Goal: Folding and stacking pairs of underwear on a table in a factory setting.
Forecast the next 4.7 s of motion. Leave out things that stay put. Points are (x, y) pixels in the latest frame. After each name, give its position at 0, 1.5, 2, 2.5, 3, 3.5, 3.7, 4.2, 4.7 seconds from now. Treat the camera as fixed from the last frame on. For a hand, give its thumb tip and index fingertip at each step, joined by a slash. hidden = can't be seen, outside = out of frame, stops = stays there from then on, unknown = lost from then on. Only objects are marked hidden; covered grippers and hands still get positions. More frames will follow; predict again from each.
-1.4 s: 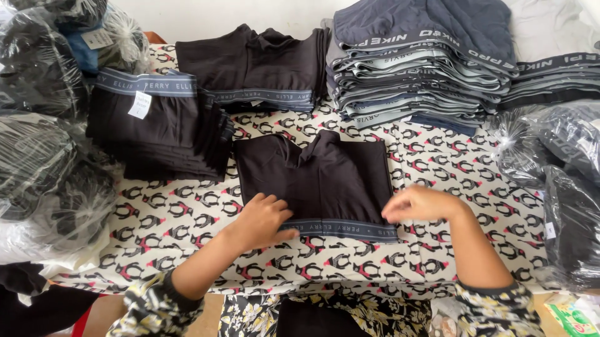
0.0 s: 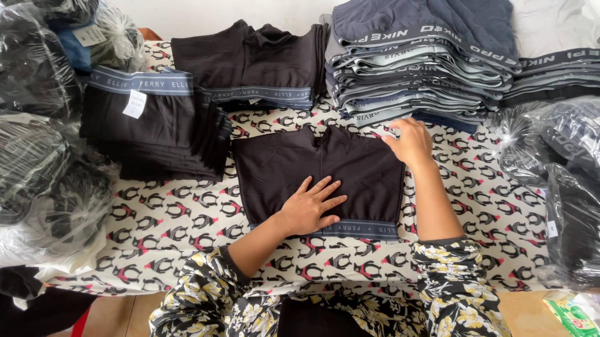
left hand: (339, 220)/(344, 199) (338, 216)/(342, 198) (277, 138)/(270, 129) (267, 136)/(259, 134) (266, 133)/(263, 129) (302, 186)/(289, 160) (296, 203)/(282, 165) (293, 216)/(280, 167) (278, 226)/(264, 174)
right hand: (385, 139)/(390, 128) (318, 159)/(324, 142) (317, 159)/(323, 142) (317, 160)/(323, 142) (314, 159)/(322, 141) (314, 162)/(322, 140) (314, 177)/(323, 147) (324, 223)/(325, 176) (355, 235)/(354, 180)

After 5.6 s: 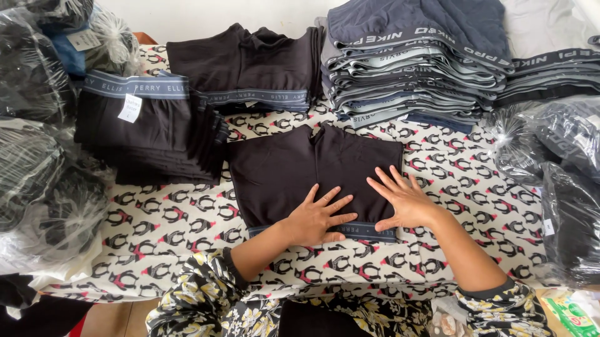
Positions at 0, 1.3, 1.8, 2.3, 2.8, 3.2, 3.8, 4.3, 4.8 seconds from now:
black boxer briefs with blue waistband: (316, 183) (297, 183) stops
left hand: (345, 238)/(355, 214) (344, 238)/(353, 217) (344, 238)/(335, 223) (338, 233)/(355, 217) (344, 241)/(347, 229) (345, 238)/(347, 228) (346, 239)/(350, 229) (342, 242)/(356, 231) (338, 229)/(345, 227)
right hand: (371, 234)/(368, 180) (339, 132)/(348, 128) (329, 141)/(331, 140) (348, 140)/(349, 132) (347, 140)/(349, 133) (331, 143)/(329, 132) (328, 143)/(329, 137) (318, 163)/(318, 144) (316, 168)/(317, 149)

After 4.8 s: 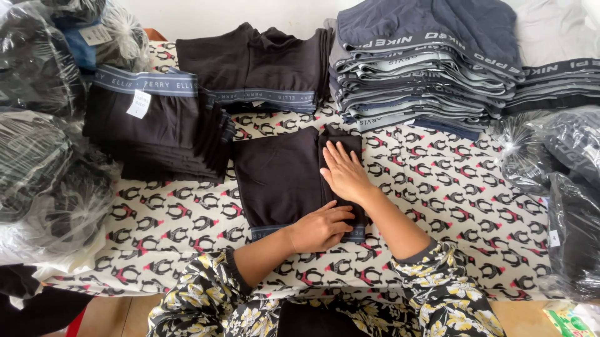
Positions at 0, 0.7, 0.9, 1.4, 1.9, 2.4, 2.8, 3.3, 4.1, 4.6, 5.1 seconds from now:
black boxer briefs with blue waistband: (299, 184) (301, 186) (301, 185) (307, 185) (320, 186) (322, 185) stops
left hand: (342, 232)/(349, 230) (281, 176)/(282, 169) (252, 172)/(249, 167) (266, 166)/(268, 157) (303, 170)/(306, 155) (313, 164)/(316, 151) (313, 166)/(318, 152) (319, 171)/(322, 153) (339, 215)/(335, 186) (343, 225)/(339, 190) (344, 226)/(341, 188)
right hand: (322, 170)/(324, 151) (307, 185)/(318, 158) (307, 185)/(317, 158) (306, 185)/(316, 159) (310, 185)/(314, 161) (325, 187)/(322, 160) (320, 233)/(310, 220) (326, 232)/(325, 233) (331, 165)/(330, 161) (330, 153)/(333, 153) (344, 142)/(348, 139)

